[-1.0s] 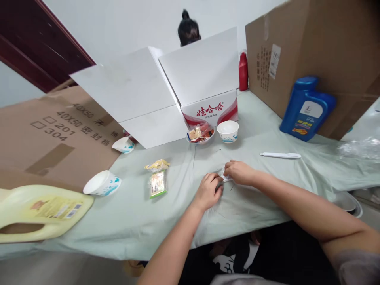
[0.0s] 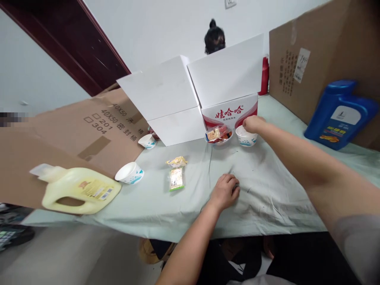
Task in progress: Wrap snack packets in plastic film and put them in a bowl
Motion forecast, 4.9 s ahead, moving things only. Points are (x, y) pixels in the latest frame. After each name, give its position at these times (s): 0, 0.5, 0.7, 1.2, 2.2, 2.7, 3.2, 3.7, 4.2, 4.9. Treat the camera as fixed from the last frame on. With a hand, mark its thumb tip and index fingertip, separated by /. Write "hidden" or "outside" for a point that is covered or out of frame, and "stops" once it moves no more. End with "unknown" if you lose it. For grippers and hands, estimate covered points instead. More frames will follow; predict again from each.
clear plastic film: (177, 162) (178, 161) (178, 161) (234, 174) (235, 176) (238, 170) (238, 170) (251, 176) (248, 170) (235, 171)
yellow snack packet: (177, 162) (183, 161) (178, 161) (233, 172) (235, 175) (238, 167) (238, 167) (243, 174) (239, 173) (211, 118)
left hand: (238, 188)/(240, 184) (187, 164)/(187, 156) (180, 161)/(176, 154) (232, 170)/(229, 166) (239, 182)/(235, 170) (199, 168)/(200, 169) (226, 175)/(229, 171) (236, 180)/(240, 177) (228, 180)/(231, 175) (214, 126)/(207, 112)
right hand: (242, 122)/(243, 123) (286, 160)/(282, 158) (283, 158)/(278, 157) (254, 167)/(245, 164) (239, 175)/(236, 168) (266, 155)/(261, 153) (248, 168)/(245, 168) (270, 147)/(266, 144) (240, 183)/(238, 163) (247, 187)/(238, 172)

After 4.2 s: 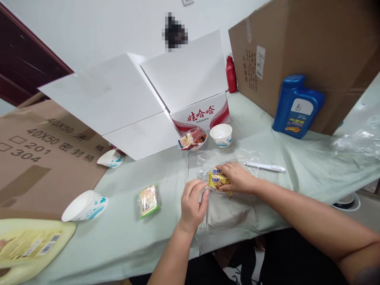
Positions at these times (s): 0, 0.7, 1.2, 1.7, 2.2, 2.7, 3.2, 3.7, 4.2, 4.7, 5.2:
clear plastic film: (226, 176) (214, 178) (215, 181) (208, 191) (214, 192) (209, 187) stops
yellow snack packet: (218, 179) (178, 125) (199, 132) (197, 135) stops
left hand: (205, 192)/(208, 186) (183, 133)/(173, 119) (204, 134)/(201, 126) (195, 188)/(196, 184) (188, 227)/(190, 230) (185, 191)/(181, 184) (204, 202)/(206, 187) (209, 213)/(209, 193) (179, 214)/(182, 215) (179, 198)/(178, 194) (210, 196)/(210, 188)
right hand: (221, 190)/(216, 169) (228, 194)/(218, 178) (226, 192)/(218, 180) (243, 219)/(219, 195) (251, 198)/(247, 200) (230, 168)/(228, 164) (231, 170)/(228, 164) (241, 193)/(236, 190) (245, 185)/(244, 188) (233, 170)/(233, 170) (236, 176)/(235, 178)

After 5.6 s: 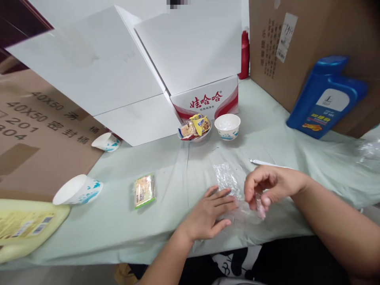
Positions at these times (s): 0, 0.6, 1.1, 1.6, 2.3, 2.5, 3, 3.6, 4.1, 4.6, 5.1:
clear plastic film: (232, 188) (230, 186) (225, 183) (221, 180) (221, 193) (225, 187) (225, 186) (222, 186) (229, 126) hidden hidden
clear plastic film: (144, 191) (144, 191) (144, 191) (144, 191) (144, 191) (144, 191) (144, 191) (144, 191) (144, 191) (144, 191) (182, 177)
green-edged cracker packet: (144, 191) (144, 191) (144, 191) (144, 191) (144, 191) (144, 191) (144, 191) (144, 191) (144, 191) (144, 191) (182, 177)
left hand: (231, 223)/(241, 206) (232, 221)/(238, 198) (229, 217)/(235, 196) (211, 186)/(222, 189) (208, 189)/(219, 189) (209, 188)/(219, 189) (224, 196)/(223, 199) (214, 190)/(219, 194) (231, 124)/(229, 127) (190, 174)/(188, 161) (178, 186)/(177, 176)
right hand: (262, 205)/(246, 201) (224, 165)/(221, 163) (224, 179)/(219, 178) (226, 177)/(219, 174) (229, 198)/(225, 202) (225, 181)/(222, 176) (230, 172)/(230, 172) (231, 181)/(228, 182) (234, 180)/(234, 175) (249, 170)/(245, 162) (256, 165)/(251, 166)

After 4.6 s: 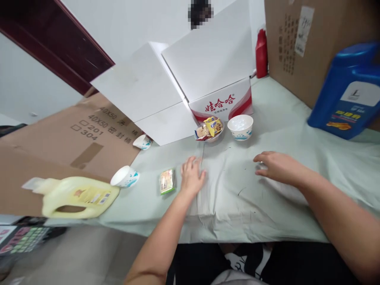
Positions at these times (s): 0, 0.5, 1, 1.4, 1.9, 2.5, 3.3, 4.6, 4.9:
clear plastic film: (167, 181) (196, 172) (221, 166) (225, 166) (229, 168) (224, 161) (219, 176) (223, 190) (225, 190)
green-edged cracker packet: (167, 181) (196, 172) (221, 167) (224, 166) (229, 168) (227, 164) (229, 170) (218, 162) (207, 155)
left hand: (202, 170)/(201, 159) (192, 180)/(192, 171) (204, 158)/(207, 162) (222, 174)/(221, 165) (217, 174)/(220, 174) (196, 163)/(196, 163) (220, 195)/(223, 198) (214, 163)/(217, 155) (204, 159)/(203, 148)
right hand: (257, 170)/(254, 162) (266, 166)/(261, 166) (254, 163)/(251, 162) (233, 173)/(228, 171) (248, 164)/(243, 155) (255, 149)/(253, 150) (242, 186)/(243, 189) (245, 185)/(244, 166) (244, 185)/(243, 166)

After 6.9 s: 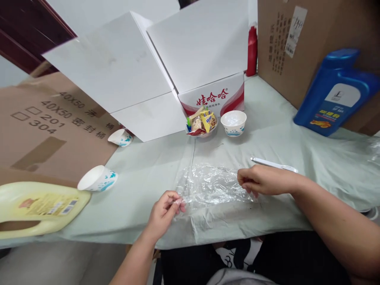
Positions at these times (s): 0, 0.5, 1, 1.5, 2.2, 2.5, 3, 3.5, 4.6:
clear plastic film: (213, 188) (213, 176) (213, 178) (214, 178) (206, 189) (206, 190) (205, 184) (208, 183) (233, 177)
left hand: (179, 200)/(179, 200) (185, 172)/(182, 167) (211, 191)/(217, 179) (211, 193)/(213, 175) (186, 209)/(186, 199) (177, 211)/(180, 208) (175, 184)/(174, 185) (212, 196)/(212, 182) (234, 215)/(238, 194)
right hand: (248, 186)/(245, 190) (235, 163)/(236, 165) (235, 161)/(237, 162) (238, 156)/(238, 154) (236, 186)/(238, 190) (239, 190)/(232, 183) (235, 178)/(227, 171) (240, 180)/(227, 176) (232, 181)/(226, 171)

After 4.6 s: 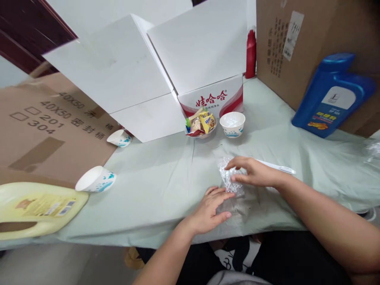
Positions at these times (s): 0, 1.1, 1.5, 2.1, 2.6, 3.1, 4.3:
clear plastic film: (231, 178) (225, 172) (231, 173) (224, 142) hidden hidden hidden
white paper bowl with teal pattern: (232, 124) (232, 124) (232, 124) (232, 124) (238, 123) (255, 118) (274, 93)
left hand: (232, 215)/(236, 195) (220, 189)/(225, 175) (236, 193)/(233, 169) (220, 144)/(223, 143) (241, 131)/(237, 126) (254, 135)/(251, 121) (177, 124)/(187, 124)
right hand: (230, 181)/(224, 171) (229, 167)/(230, 163) (232, 166)/(232, 163) (236, 174)/(237, 169) (237, 174)/(236, 169) (233, 178)/(231, 169) (232, 174)/(230, 171)

